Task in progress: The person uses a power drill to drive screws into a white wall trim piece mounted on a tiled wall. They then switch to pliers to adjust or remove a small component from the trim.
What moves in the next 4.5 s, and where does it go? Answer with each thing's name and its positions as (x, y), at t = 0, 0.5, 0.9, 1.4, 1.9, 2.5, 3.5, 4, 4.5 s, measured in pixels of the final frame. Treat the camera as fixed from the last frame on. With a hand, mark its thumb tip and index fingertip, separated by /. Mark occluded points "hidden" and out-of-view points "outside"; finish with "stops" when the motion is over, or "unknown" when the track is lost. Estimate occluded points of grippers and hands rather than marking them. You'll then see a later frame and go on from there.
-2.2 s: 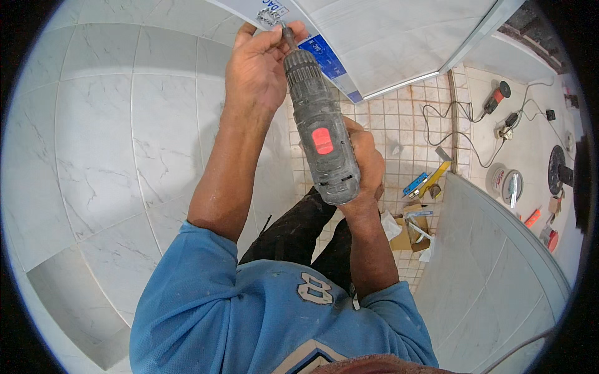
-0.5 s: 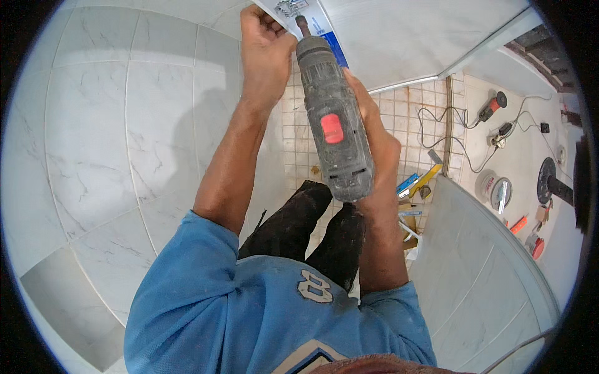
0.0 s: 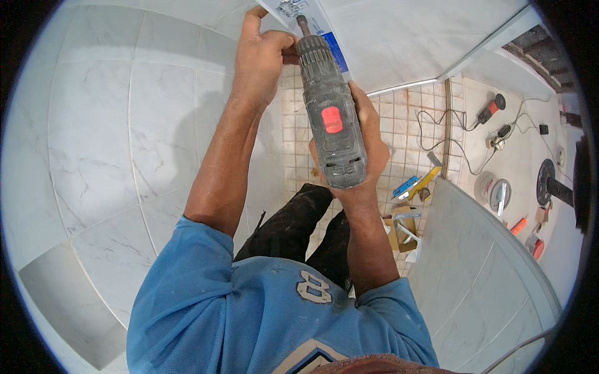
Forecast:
grey cordless drill with red switch: (329, 112) (334, 115) (320, 126) (327, 126) (340, 121) (344, 112) (341, 101) (340, 110) (323, 131)
white aluminium door with blue label film: (393, 39) (395, 39) (384, 47) (387, 50) (390, 44) (396, 41) (396, 32) (400, 30) (384, 34)
left hand: (285, 39)/(272, 15) (294, 18)/(293, 16) (289, 23)/(292, 20) (293, 23)/(293, 23) (285, 46)/(270, 15) (303, 34)/(277, 8) (294, 35)/(275, 3) (291, 21)/(292, 11) (290, 32)/(289, 21)
right hand: (317, 133)/(355, 84) (319, 131)/(352, 83) (312, 146)/(344, 104) (312, 146)/(341, 136) (313, 142)/(353, 89) (325, 133)/(349, 78) (314, 124)/(365, 88) (320, 128)/(362, 79) (319, 144)/(350, 99)

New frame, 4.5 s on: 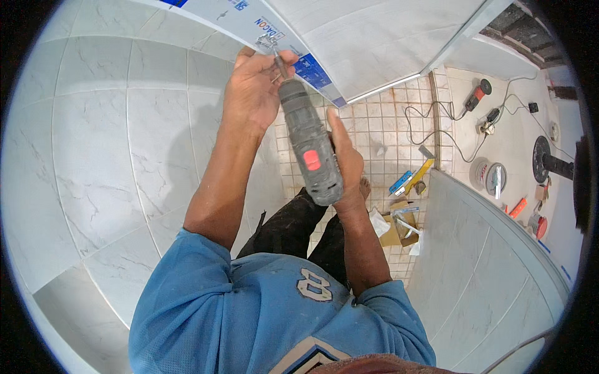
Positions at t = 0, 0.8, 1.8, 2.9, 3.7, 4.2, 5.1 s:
grey cordless drill with red switch: (309, 142) (308, 175) (301, 141) (302, 141) (299, 133) (302, 130) (310, 154)
white aluminium door with blue label film: (356, 45) (356, 49) (360, 52) (362, 51) (363, 47) (368, 46) (354, 44)
left hand: (270, 55)/(268, 44) (276, 77)/(292, 77) (260, 49)/(264, 25) (258, 43)/(269, 27) (255, 47)/(267, 33) (248, 47)/(254, 16) (263, 58)/(269, 44)
right hand: (306, 154)/(331, 110) (305, 193)/(312, 175) (284, 166)/(306, 125) (281, 166)/(304, 121) (280, 158)/(301, 112) (284, 153)/(319, 108) (300, 174)/(327, 122)

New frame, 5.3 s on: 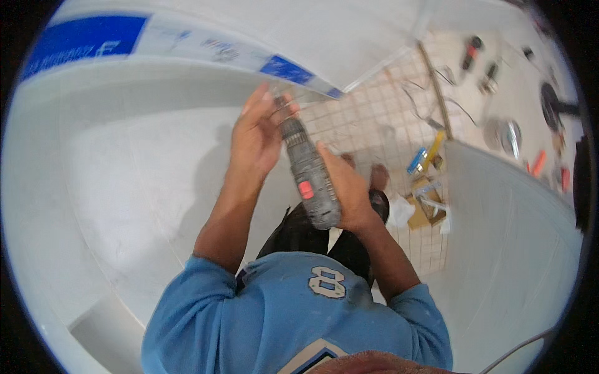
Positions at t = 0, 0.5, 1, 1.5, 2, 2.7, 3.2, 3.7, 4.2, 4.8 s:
grey cordless drill with red switch: (309, 173) (391, 151) (398, 146) (410, 138) hidden hidden hidden hidden hidden hidden
left hand: (264, 95)/(270, 85) (320, 189)/(321, 185) (312, 177)/(310, 176) (366, 120)/(366, 126) (388, 45)/(386, 52) (434, 16)/(426, 19) (524, 28)/(519, 32) unknown
right hand: (311, 193)/(320, 140) (391, 164)/(402, 150) (401, 153)/(408, 147) (412, 145)/(416, 143) (482, 119)/(482, 125) (525, 131)/(522, 134) (555, 155)/(550, 156) unknown

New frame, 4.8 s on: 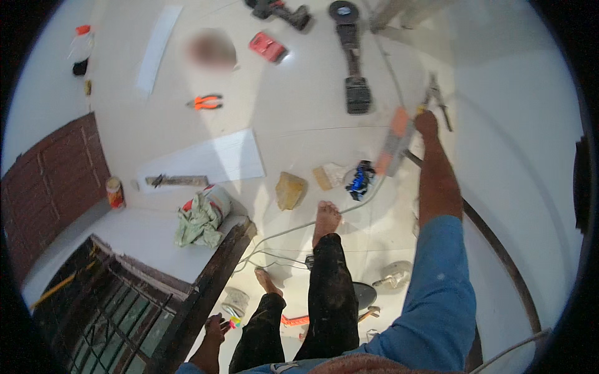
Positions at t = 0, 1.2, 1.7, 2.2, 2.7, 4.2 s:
yellow-handled tin snips: (433, 97) (265, 303) (251, 322) (198, 329) (142, 350) (112, 324)
left hand: (218, 312)/(220, 313) (232, 344)/(234, 312) (237, 312)/(242, 313) (198, 327)/(209, 332) (186, 335)/(190, 332) (84, 327)/(78, 318)
right hand: (416, 117)/(419, 115) (293, 337)/(330, 314) (255, 337)/(262, 315) (213, 338)/(212, 329) (149, 351)/(144, 342) (114, 331)/(114, 325)

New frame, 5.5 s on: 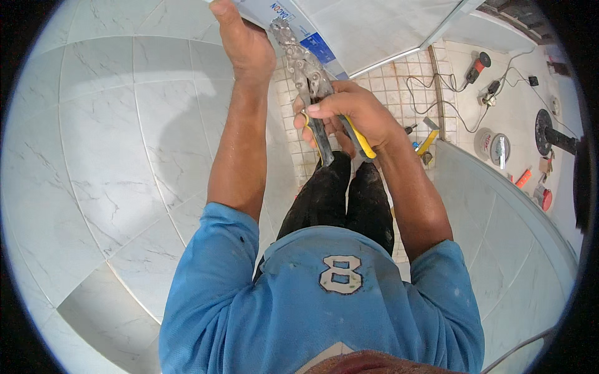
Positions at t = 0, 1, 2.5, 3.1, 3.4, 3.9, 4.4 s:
yellow-handled tin snips: (313, 86) (307, 88) (311, 87) (331, 57) (337, 75) (344, 74) (352, 79)
white aluminium door with blue label film: (360, 30) (361, 36) (374, 28) (368, 27) (372, 25) (378, 22) (389, 18)
left hand: (204, 12)/outside (215, 11)/outside (238, 23)/outside (234, 13)/outside (232, 12)/outside (236, 23)/outside (254, 22)/outside
right hand: (313, 109)/(303, 108) (302, 106)/(293, 110) (300, 97)/(304, 113) (335, 79)/(349, 71) (327, 94)/(347, 94) (333, 92)/(359, 89) (335, 98)/(367, 96)

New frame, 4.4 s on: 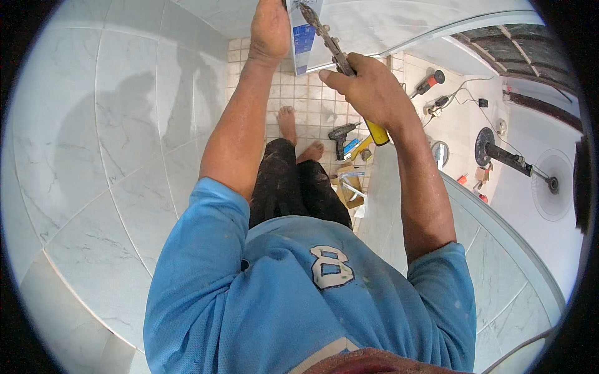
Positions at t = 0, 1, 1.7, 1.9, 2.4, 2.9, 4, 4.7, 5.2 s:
yellow-handled tin snips: (343, 64) (343, 66) (331, 74) (331, 79) (335, 69) (335, 74) (325, 69) (328, 69) (325, 77)
white aluminium door with blue label film: (370, 23) (363, 21) (365, 28) (360, 31) (365, 32) (369, 37) (368, 42) (365, 41) (363, 44)
left hand: outside outside outside outside outside (333, 31)/outside (327, 25)/outside (325, 22)/outside (326, 28)/outside
right hand: (326, 76)/(348, 83) (322, 80)/(346, 93) (314, 87)/(327, 98) (313, 93)/(326, 99) (319, 81)/(338, 87) (319, 79)/(338, 88) (313, 83)/(332, 83) (311, 78)/(327, 87) (306, 81)/(317, 103)

